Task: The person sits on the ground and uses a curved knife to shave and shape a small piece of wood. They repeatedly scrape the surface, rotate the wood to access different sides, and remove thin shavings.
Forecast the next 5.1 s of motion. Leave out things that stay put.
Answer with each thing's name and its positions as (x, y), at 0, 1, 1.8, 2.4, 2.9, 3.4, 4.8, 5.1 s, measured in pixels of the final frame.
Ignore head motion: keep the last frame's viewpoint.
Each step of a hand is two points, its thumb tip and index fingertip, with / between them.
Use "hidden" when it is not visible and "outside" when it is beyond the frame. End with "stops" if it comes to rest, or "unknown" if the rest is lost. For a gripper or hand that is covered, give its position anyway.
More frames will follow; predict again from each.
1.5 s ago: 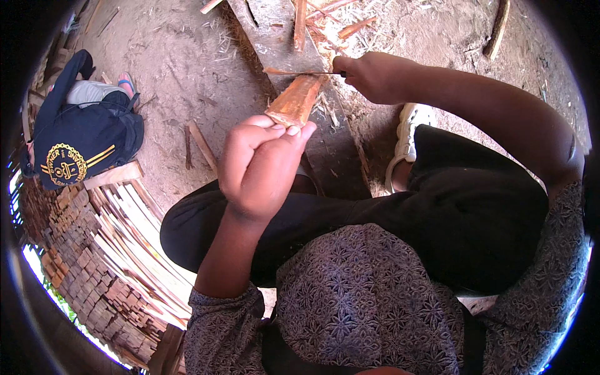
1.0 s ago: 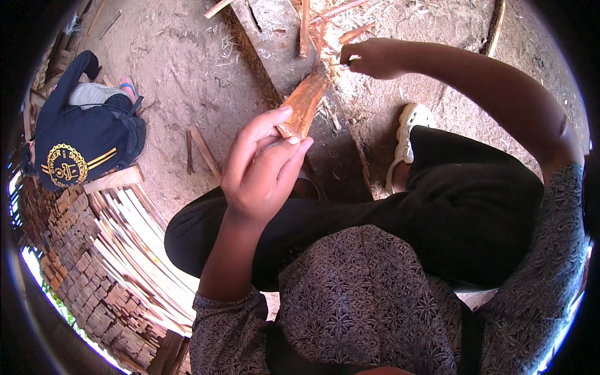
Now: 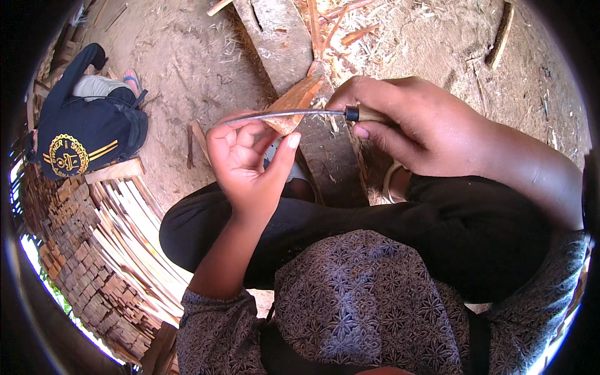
small orange-brown piece of wood: (293, 103) (300, 118) (308, 116) (303, 121) (311, 125) (321, 127) (307, 124) (295, 124)
curved knife: (314, 112) (336, 79) (330, 144) (337, 76) (316, 151) (334, 81) (343, 77) (299, 120)
left hand: (292, 138)/(258, 117) (296, 160)/(286, 131) (314, 168)/(297, 131) (297, 161)/(289, 129) (312, 170)/(329, 158) (326, 172)/(342, 172) (313, 167)/(330, 170) (296, 162)/(320, 159)
right hand: (363, 132)/(348, 112) (362, 87)/(357, 79) (367, 144)/(352, 135) (358, 83)/(354, 73) (359, 153)/(344, 144) (355, 87)/(350, 79) (372, 85)/(356, 75) (385, 123)/(343, 107)

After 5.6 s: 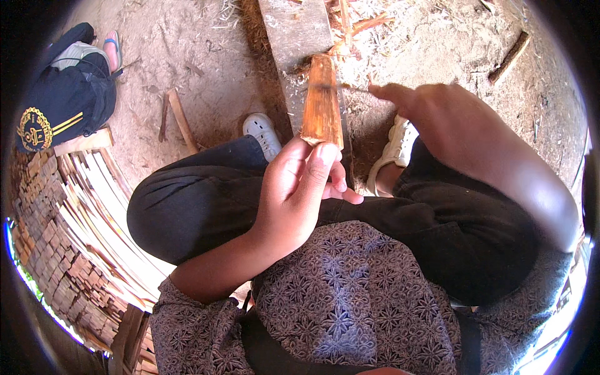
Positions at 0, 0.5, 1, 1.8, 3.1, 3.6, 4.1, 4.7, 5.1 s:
small orange-brown piece of wood: (322, 103) (306, 102) (320, 105) (311, 98) (265, 107) (331, 103) (371, 66) (352, 60) (313, 61)
curved knife: (345, 86) (322, 126) (334, 70) (344, 71) (334, 69) (286, 79) (330, 33) (311, 28) (338, 56)
left hand: (315, 152)/(334, 155) (307, 146)/(326, 144) (320, 146)/(337, 149) (308, 136)/(325, 137) (241, 136)/(254, 133) (301, 147)/(293, 105) outside/(85, 369) unknown
right hand: (403, 115)/(374, 91) (415, 140)/(371, 118) (372, 88)/(352, 71) (378, 84)/(360, 72) (365, 78)/(347, 63) (361, 130)/(339, 88) (381, 98)/(373, 60) (366, 91)/(358, 52) (329, 91)/(311, 51)

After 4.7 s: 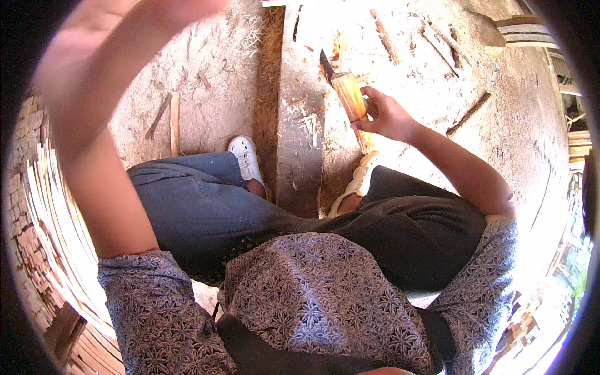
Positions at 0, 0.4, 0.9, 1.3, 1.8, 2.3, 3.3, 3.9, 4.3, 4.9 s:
small orange-brown piece of wood: (351, 101) (324, 92) (298, 47) (323, 60) (313, 53) (322, 55) (303, 69) (309, 67) (309, 69) (304, 77)
curved knife: (329, 69) (343, 93) (345, 75) (334, 76) (349, 120) (349, 80) (324, 77) (339, 80) (327, 73) (342, 67)
left hand: outside (305, 83)/(308, 52) (292, 36)/(291, 29) (309, 47)/(313, 39) (303, 40)/(291, 36) (314, 41)/(305, 31) (314, 88)/(288, 56) (311, 89)/(284, 61) (319, 91)/(293, 56) (296, 99)/(270, 82)
right hand: (355, 126)/(356, 97) (329, 117)/(325, 85) (356, 89)/(359, 83) (347, 75)/(337, 85) (370, 124)/(367, 128) (365, 103)/(361, 91) (352, 101)/(340, 83) (361, 95)/(354, 86) (354, 95)/(349, 83) (356, 79)/(348, 67)

